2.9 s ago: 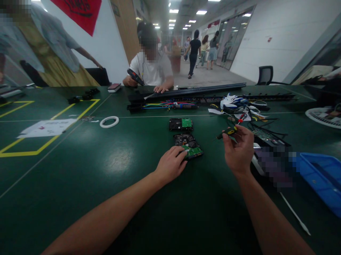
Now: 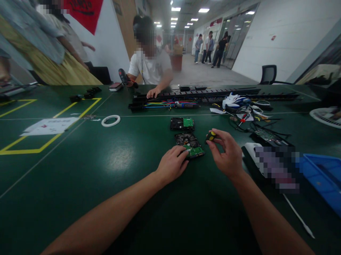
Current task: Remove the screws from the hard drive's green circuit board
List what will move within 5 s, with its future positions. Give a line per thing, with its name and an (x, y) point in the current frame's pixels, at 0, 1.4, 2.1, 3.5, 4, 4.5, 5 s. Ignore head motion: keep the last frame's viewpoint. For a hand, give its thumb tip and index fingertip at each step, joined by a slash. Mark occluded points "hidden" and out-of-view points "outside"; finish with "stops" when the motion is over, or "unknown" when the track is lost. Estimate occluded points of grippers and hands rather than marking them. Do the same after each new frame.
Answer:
right hand: (209, 143)/(212, 128) (212, 141)/(219, 125) (211, 142)/(218, 127) (211, 142)/(219, 127) (211, 141)/(217, 127) (212, 141)/(219, 127) (213, 141)/(220, 127)

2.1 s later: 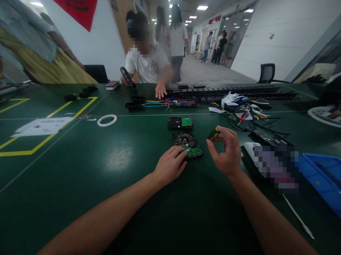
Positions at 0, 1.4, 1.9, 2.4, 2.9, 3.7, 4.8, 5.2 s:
left hand: (185, 161)/(189, 153) (185, 161)/(189, 153) (185, 161)/(189, 153) (185, 161)/(188, 153) (185, 161)/(189, 153) (185, 161)/(188, 152) (185, 161)/(188, 152) (185, 160)/(187, 145)

